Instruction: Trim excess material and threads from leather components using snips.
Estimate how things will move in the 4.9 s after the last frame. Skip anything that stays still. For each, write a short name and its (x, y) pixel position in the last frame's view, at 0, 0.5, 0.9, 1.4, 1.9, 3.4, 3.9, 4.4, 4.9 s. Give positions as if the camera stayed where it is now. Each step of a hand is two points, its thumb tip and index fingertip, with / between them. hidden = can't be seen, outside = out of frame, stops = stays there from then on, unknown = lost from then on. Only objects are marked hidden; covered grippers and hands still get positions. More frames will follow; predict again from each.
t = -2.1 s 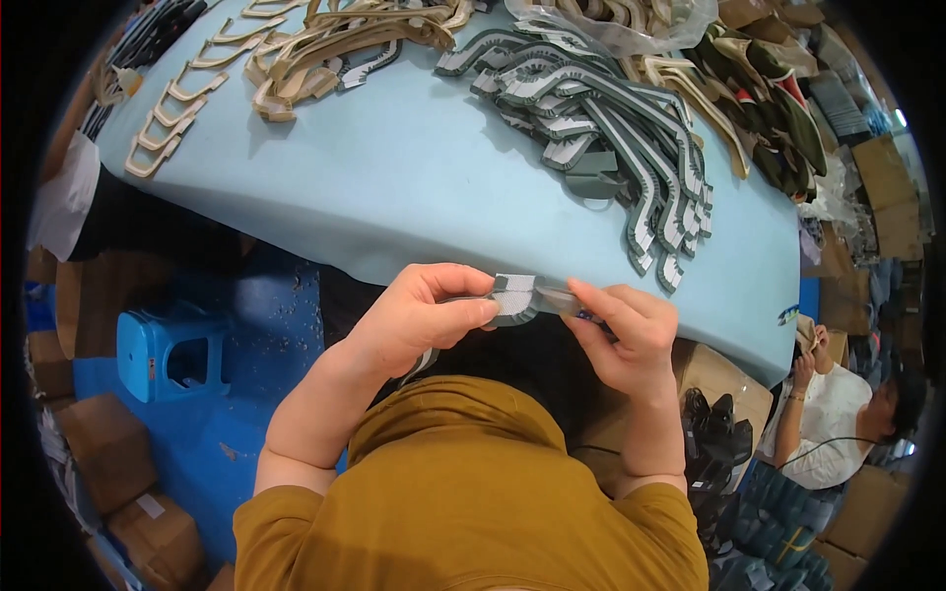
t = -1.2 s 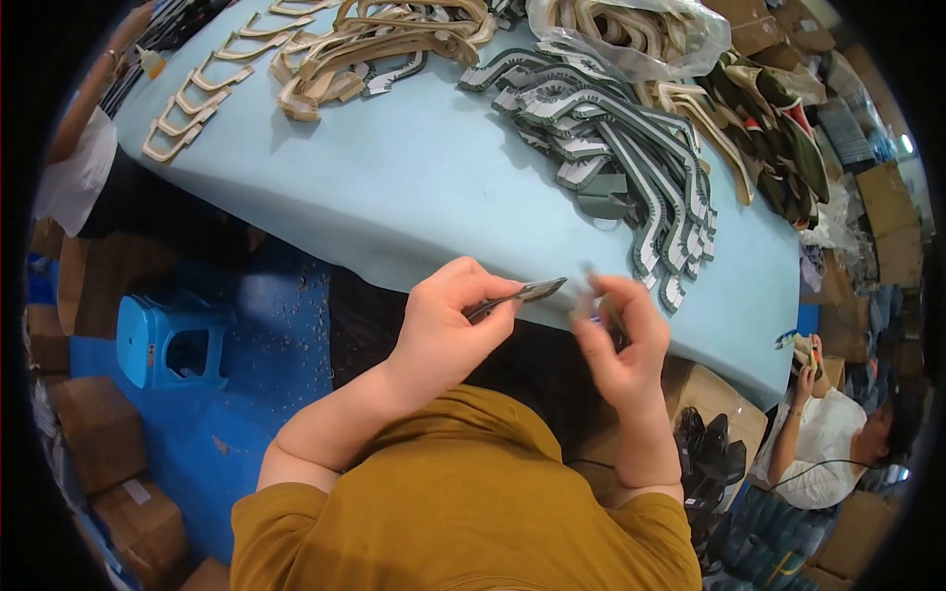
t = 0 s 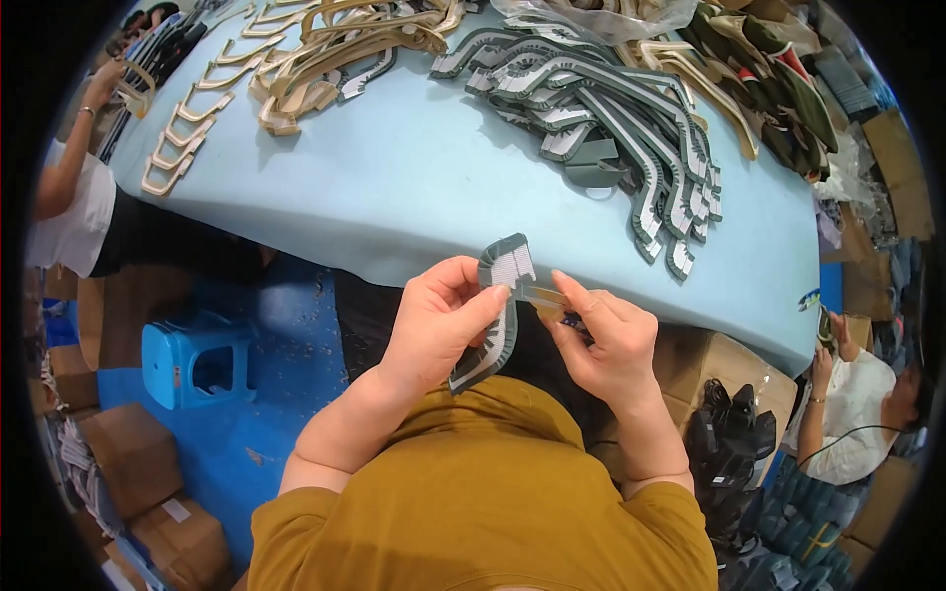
metal thread snips: (556, 306) (561, 306) (572, 303) (568, 331) (565, 345) (575, 245) (587, 278) (546, 332) (551, 330)
green and white curved leather strip: (500, 347) (495, 351) (487, 351) (475, 352) (476, 354) (521, 233) (497, 210) stops
left hand: (503, 287)/(504, 282) (508, 305)/(514, 296) (506, 323)/(515, 311) (493, 334)/(502, 335) (492, 346)/(497, 352) (509, 357)/(523, 349) (494, 316)/(494, 324) stops
right hand: (558, 318)/(561, 275) (570, 321)/(565, 284) (582, 314)/(574, 275) (584, 345)/(568, 312) (585, 357)/(563, 326) (542, 255)/(547, 269) (574, 296)/(581, 268) (554, 349)/(543, 315) (560, 342)/(551, 320)

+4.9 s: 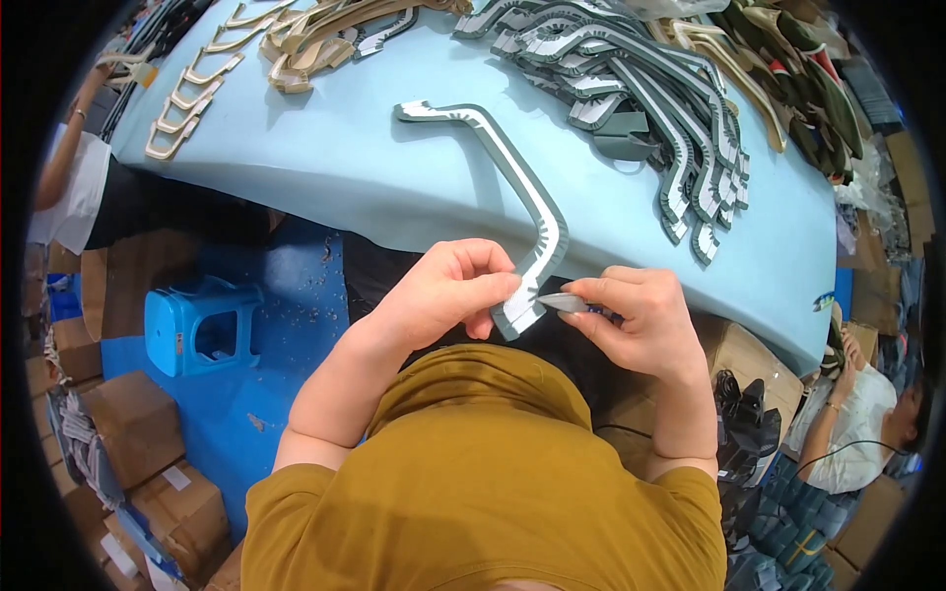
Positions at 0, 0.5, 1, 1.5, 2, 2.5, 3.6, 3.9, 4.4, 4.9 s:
metal thread snips: (572, 304) (568, 300) (592, 300) (590, 274) (585, 271) (600, 304) (576, 291) (574, 289) (556, 283) (575, 270)
green and white curved leather strip: (517, 174) (460, 152) (432, 192) (432, 198) (440, 206) (363, 184) (399, 204) (395, 192) (398, 206) (399, 201)
left hand: (518, 283)/(513, 293) (516, 245)/(512, 252) (536, 243)/(535, 253) (505, 220)/(509, 225) (504, 236)/(510, 232) (497, 264)/(495, 225) (499, 251)/(520, 228) (498, 234)/(524, 222) stops
right hand: (581, 318)/(573, 294) (578, 315)/(576, 283) (571, 326)/(577, 282) (581, 290)/(596, 250) (581, 284)/(590, 254) (590, 311)/(607, 262) (576, 307)/(583, 274) (579, 305)/(584, 274) (565, 299)/(573, 278) (572, 286)/(587, 263)

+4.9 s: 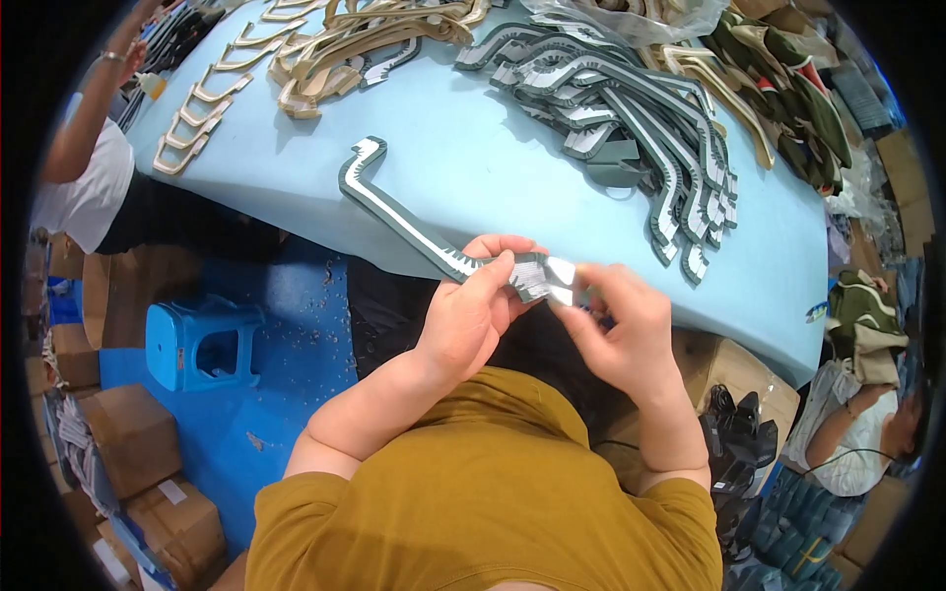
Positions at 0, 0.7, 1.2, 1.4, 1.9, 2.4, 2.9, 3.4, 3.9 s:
metal thread snips: (571, 291) (615, 279) (694, 274) (691, 285) (686, 282) (691, 272) (652, 235) (651, 265) (582, 281)
green and white curved leather strip: (405, 226) (401, 109) outside hidden hidden hidden hidden hidden hidden
green and white curved leather strip: (645, 75) (645, 75) (645, 75) (645, 75) (674, 106) (607, 44) (509, 305) (450, 316) (468, 270)
left hand: (503, 255)/(522, 243) (414, 77)/(440, 67) unknown
right hand: (567, 306)/(581, 283) (612, 288)/(604, 272) (669, 272)/(661, 270) (665, 282)/(660, 277) (664, 276)/(656, 275) (668, 266)/(656, 264) (610, 235)/(595, 226) (618, 261)/(602, 261) (579, 298)/(593, 257)

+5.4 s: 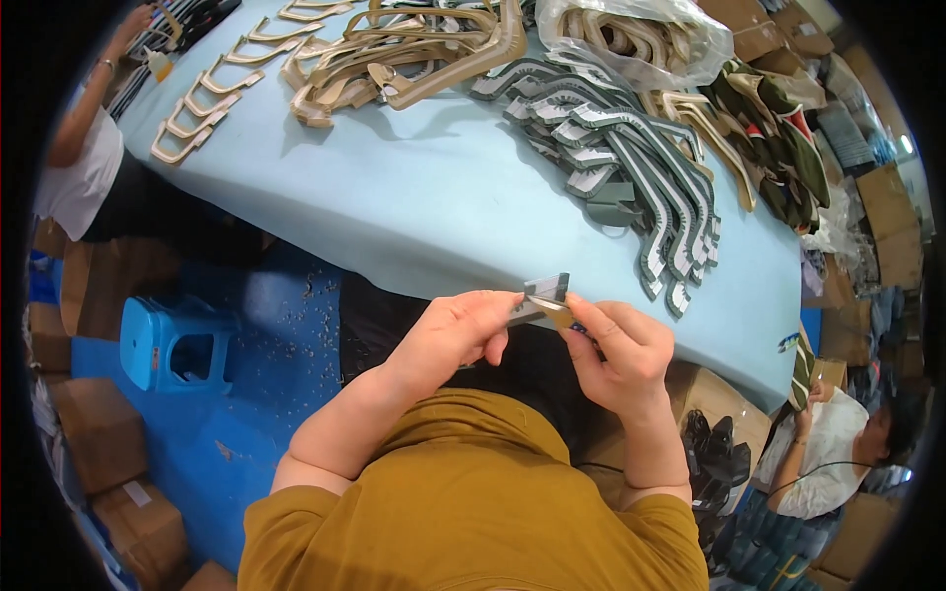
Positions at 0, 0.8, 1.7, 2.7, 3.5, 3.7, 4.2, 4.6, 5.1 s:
metal thread snips: (559, 313) (566, 317) (532, 360) (600, 337) (566, 344) (568, 338) (568, 347) (563, 332) (555, 337)
green and white curved leather strip: (510, 315) (506, 363) (516, 333) (482, 217) (493, 223) (490, 220) (480, 213) (417, 212) (418, 239)
left hand: (501, 307)/(529, 303) (522, 316)/(524, 290) (501, 262)/(489, 246) (527, 300)/(543, 304) (526, 310)/(540, 314) (528, 311)/(541, 311) (529, 291)/(539, 273) (507, 302)/(515, 267) (514, 310)/(523, 273)
right hand: (575, 327)/(575, 299) (581, 330)/(583, 303) (510, 362)/(525, 340) (592, 345)/(594, 318) (568, 358)/(573, 333) (571, 354)/(577, 329) (550, 334)/(557, 323) (558, 344)/(573, 316) (556, 349)/(566, 322)

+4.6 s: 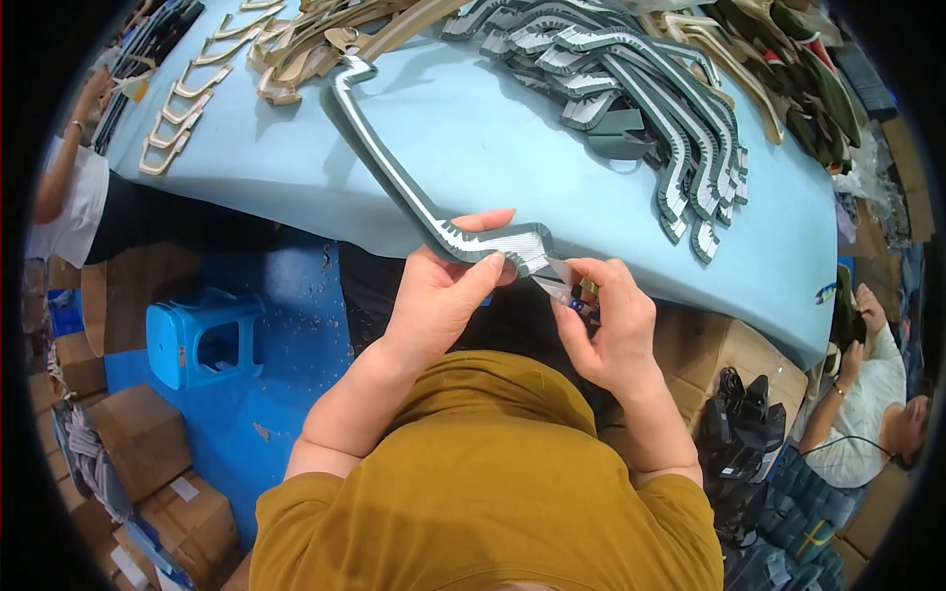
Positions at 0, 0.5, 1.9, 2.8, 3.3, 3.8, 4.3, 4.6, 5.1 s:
metal thread snips: (568, 287) (560, 293) (586, 289) (577, 300) (606, 282) (614, 265) (606, 260) (590, 278) (666, 233)
green and white curved leather strip: (392, 170) (397, 199) (397, 189) (403, 187) (406, 178) (448, 162) (464, 156) (423, 125) outside
left hand: (497, 258)/(506, 217) (504, 266)/(513, 222) (500, 269)/(510, 235) (497, 268)/(509, 236) (497, 254)/(512, 230) (544, 193)/(521, 219) (563, 200)/(535, 230) (499, 157)/(506, 164) outside
right hand: (564, 301)/(577, 268) (563, 306)/(570, 276) (595, 302)/(596, 274) (589, 316)/(588, 286) (597, 307)/(596, 271) (585, 278)/(570, 261) (568, 272)/(572, 266) (551, 284)/(555, 283) (627, 228)/(633, 226)

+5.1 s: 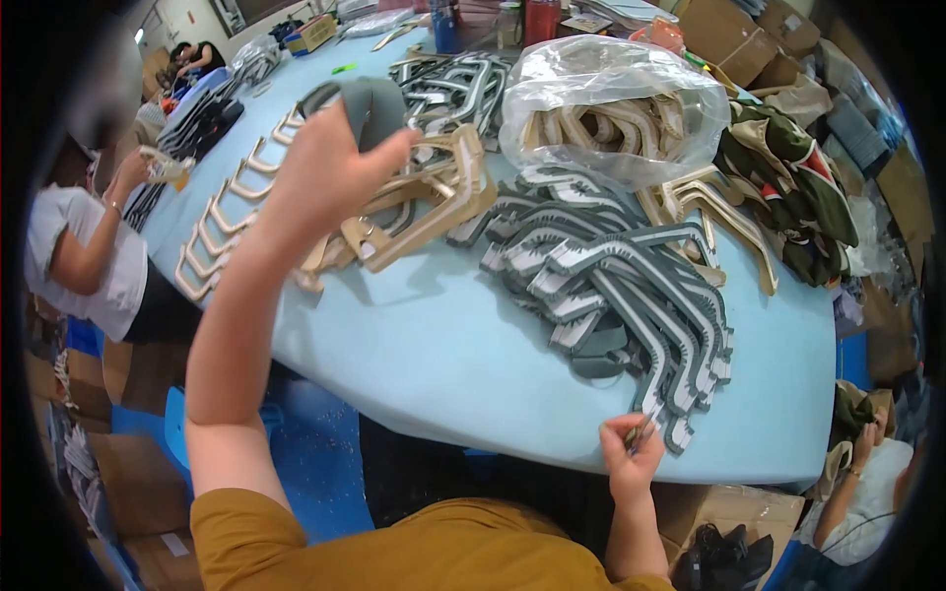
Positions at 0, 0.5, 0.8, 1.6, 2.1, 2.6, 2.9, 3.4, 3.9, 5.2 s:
metal thread snips: (639, 434) (615, 468) (608, 462) (598, 453) (644, 469) (585, 480) (578, 483) (543, 487) (603, 487) (555, 491)
green and white curved leather strip: (650, 266) (650, 266) (650, 266) (666, 163) (489, 472) (468, 498) (463, 505) (476, 513) (460, 518) (491, 511)
left hand: (416, 139)/(387, 130) (416, 44)/(415, 26) (647, 284)/(675, 277) (713, 152)/(741, 139) (500, 466)/(528, 454) (513, 513)/(519, 489) (493, 477)/(502, 458) (504, 490)/(512, 470) (477, 476)/(487, 457) (494, 471)/(508, 462)
right hand: (603, 433)/(609, 430) (587, 458)/(591, 450) (587, 453)/(590, 447) (579, 449)/(586, 444) (612, 479)/(631, 426) (545, 478)/(547, 485) (563, 491)/(580, 464) (557, 492)/(554, 476) (593, 489)/(608, 468) (552, 496)/(559, 472)

